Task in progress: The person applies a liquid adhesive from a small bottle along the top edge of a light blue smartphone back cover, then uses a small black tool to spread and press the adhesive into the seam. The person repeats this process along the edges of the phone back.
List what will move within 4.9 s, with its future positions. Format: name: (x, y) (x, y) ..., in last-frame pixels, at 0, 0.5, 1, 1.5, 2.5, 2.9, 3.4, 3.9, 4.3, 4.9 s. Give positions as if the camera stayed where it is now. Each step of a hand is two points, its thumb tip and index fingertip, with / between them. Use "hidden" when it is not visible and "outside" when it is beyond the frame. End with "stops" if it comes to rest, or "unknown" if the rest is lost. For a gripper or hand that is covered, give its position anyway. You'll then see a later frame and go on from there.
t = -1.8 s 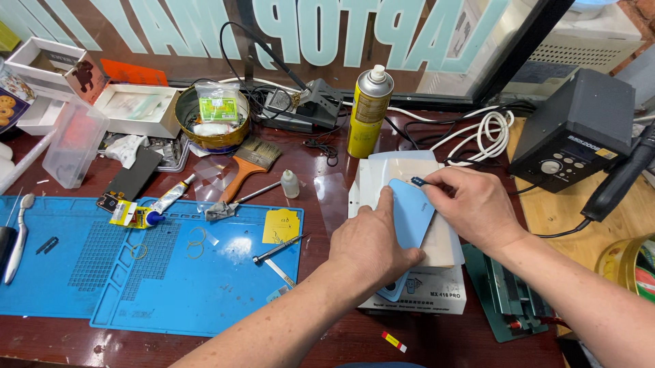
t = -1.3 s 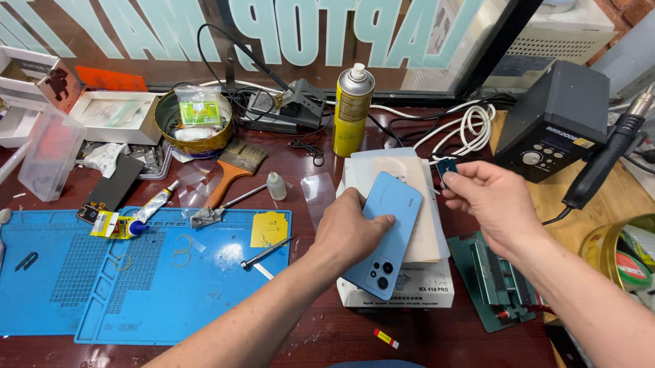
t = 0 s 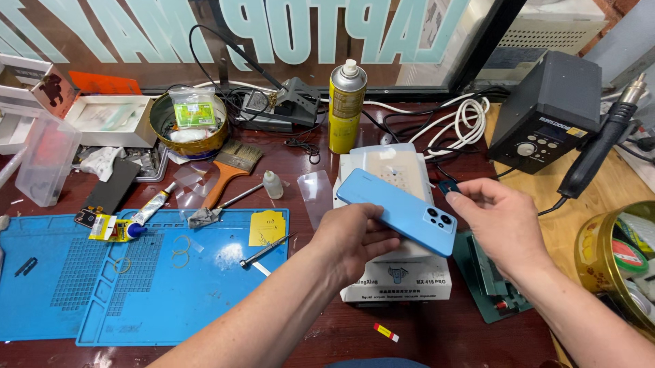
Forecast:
light blue smartphone: (397, 212) (398, 222) (395, 223) (396, 222) (398, 222) (395, 224) (397, 223) (396, 222) (394, 221) (388, 222)
small black razor blade: (448, 188) (414, 193) (411, 193) (410, 193) (405, 192) (401, 193) (397, 192) (387, 187) (370, 181) (372, 184)
left hand: (380, 206)/(384, 214) (365, 207)/(358, 228) (364, 212)/(348, 220) (366, 213)/(346, 208) (363, 214)/(349, 204) (373, 224)/(340, 185) (377, 241)/(345, 180) (375, 240)/(345, 178) (376, 239)/(345, 178) (276, 184)/(249, 171)
right hand: (451, 196)/(450, 193) (419, 200)/(420, 191) (418, 200)/(416, 191) (417, 200)/(415, 191) (412, 198)/(409, 189) (405, 201)/(408, 179) (405, 198)/(407, 196) (394, 194)/(395, 189) (376, 185)/(380, 183) (385, 196)/(387, 175)

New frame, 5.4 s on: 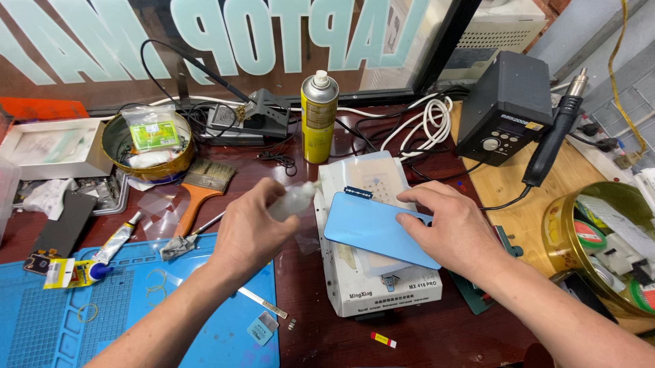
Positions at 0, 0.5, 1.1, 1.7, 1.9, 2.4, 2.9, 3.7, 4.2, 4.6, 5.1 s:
small translucent squeeze bottle: (292, 201) (327, 206) (331, 206) (323, 205) (328, 205) (278, 206) (257, 205) (264, 212) stops
left hand: (291, 217)/(280, 195) (317, 224)/(315, 198) (319, 225)/(318, 197) (313, 220)/(309, 195) (319, 224)/(317, 196) (282, 222)/(267, 203) (268, 216)/(248, 199) (349, 214)/(319, 210) (360, 220)/(333, 214) (358, 219)/(331, 216) (360, 221)/(334, 223)
right hand: (403, 218)/(402, 199) (401, 225)/(401, 208) (399, 221)/(399, 211) (400, 221)/(402, 211) (399, 220)/(401, 210) (404, 216)/(407, 203) (409, 207)/(411, 191) (361, 193)/(360, 183) (357, 196)/(357, 185) (357, 194)/(359, 190) (359, 200)/(359, 194)

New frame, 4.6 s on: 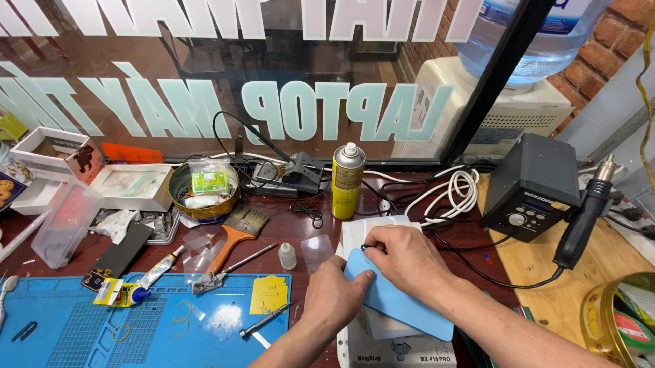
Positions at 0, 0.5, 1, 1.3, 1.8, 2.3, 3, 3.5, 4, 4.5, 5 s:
small black razor blade: (366, 247) (365, 255) (362, 253) (361, 253) (368, 259) (385, 267) (406, 279) (414, 283) stops
translucent perforated silicone pad: (387, 222) (387, 222) (387, 222) (387, 222) (387, 222) (387, 222) (387, 222) (387, 222) (387, 222) (386, 253) (388, 246)
left hand: (369, 275)/(346, 270) (371, 277)/(348, 277) (372, 273)/(351, 278) (371, 272)/(351, 279) (371, 272)/(350, 279) (370, 271)/(350, 280) (372, 272)/(352, 282) (371, 274)/(351, 280) (372, 272)/(352, 276) (361, 272)/(351, 279) (357, 270)/(352, 272)
right hand: (370, 251)/(372, 248) (371, 257)/(373, 251) (370, 253)/(371, 248) (371, 253)/(372, 248) (381, 256)/(381, 252) (396, 265)/(400, 259) (418, 275)/(420, 268) (428, 279)/(431, 269) (461, 290)/(452, 290) (447, 278)/(438, 273) (408, 228)/(419, 216)

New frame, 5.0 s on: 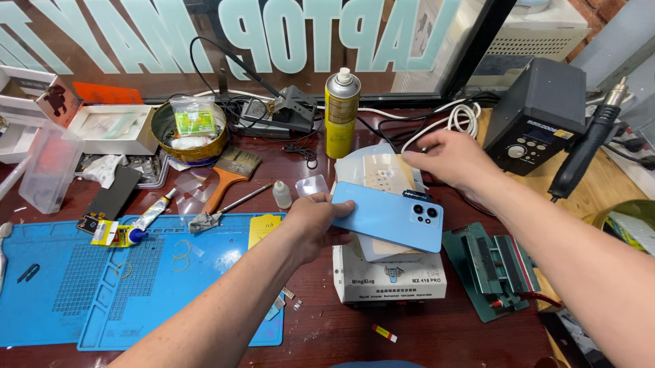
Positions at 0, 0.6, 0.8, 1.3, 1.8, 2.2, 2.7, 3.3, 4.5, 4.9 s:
small black razor blade: (417, 195) (417, 195) (417, 195) (417, 195) (408, 194) (401, 192) (403, 191) (396, 189) (383, 190) (381, 191)
left hand: (353, 203)/(348, 206) (340, 201)/(342, 207) (337, 204)/(339, 209) (345, 202)/(345, 210) (358, 208)/(351, 208) (358, 210)/(349, 208) (359, 211)/(346, 209) (359, 212)/(347, 210) (360, 213)/(347, 209) (388, 249)/(366, 187)
right hand: (407, 161)/(419, 151) (406, 162)/(414, 142) (388, 150)/(388, 135) (433, 156)/(435, 144) (418, 201)/(419, 193) (409, 198)/(411, 194) (412, 200)/(414, 196) (402, 196)/(405, 195) (390, 198)/(392, 194) (392, 198)/(393, 191)

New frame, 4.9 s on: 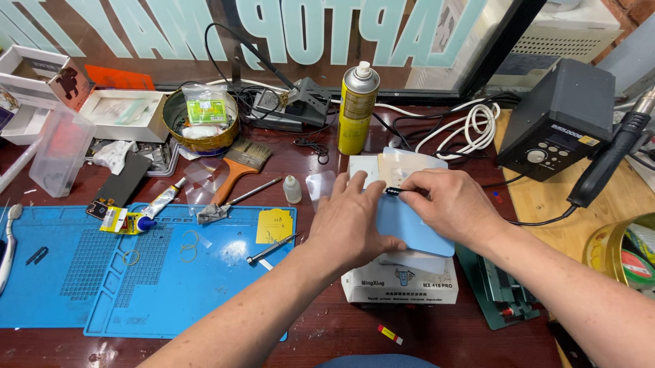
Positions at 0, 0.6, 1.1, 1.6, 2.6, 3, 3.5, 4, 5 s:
small black razor blade: (395, 191) (410, 196) (422, 198) stops
small translucent squeeze bottle: (293, 189) (293, 189) (293, 189) (320, 181) (411, 152) (474, 190) (482, 230) (479, 227) (518, 214)
left hand: (398, 250)/(377, 186) (399, 256)/(375, 199) (399, 255)/(374, 204) (350, 197)/(325, 165) (421, 166)/(404, 154) (365, 187)/(349, 182) (365, 202)/(350, 206) (373, 202)/(356, 208) (369, 206)/(355, 216)
right hand: (404, 198)/(405, 191) (422, 201)/(423, 194) (431, 205)/(434, 197) (468, 204)/(463, 189) (411, 187)/(416, 145) (467, 214)/(465, 189) (473, 243)/(478, 223) (470, 239)/(478, 222) (532, 224)/(509, 206)

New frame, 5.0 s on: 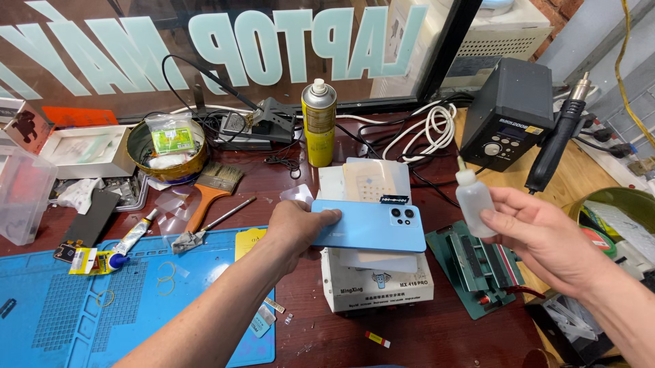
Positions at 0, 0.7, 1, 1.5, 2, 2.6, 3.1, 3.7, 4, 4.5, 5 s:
small black razor blade: (394, 199) (394, 199) (394, 199) (394, 199) (389, 201) (400, 201) (405, 201) (397, 202) (392, 203) (361, 201) (361, 202)
small translucent squeeze bottle: (475, 204) (285, 170) (253, 192) (262, 209) stops
left hand: (339, 214)/(328, 225) (307, 180)/(302, 172) (266, 203)/(254, 190) (257, 230)/(250, 225) (341, 217)/(324, 219) (342, 217)/(322, 219) (342, 216)/(322, 217) (343, 218)/(322, 219) (344, 217)/(323, 219) (344, 218)/(323, 220) (347, 225)/(325, 222)
right hand: (489, 212)/(469, 198) (337, 198)/(334, 159) (421, 170)/(409, 156) (421, 211)/(406, 186) (397, 205)/(399, 200) (407, 205)/(409, 200) (421, 213)/(407, 194) (409, 208)/(409, 204) (405, 207)/(404, 202) (372, 206)/(373, 203) (372, 208)/(374, 204)

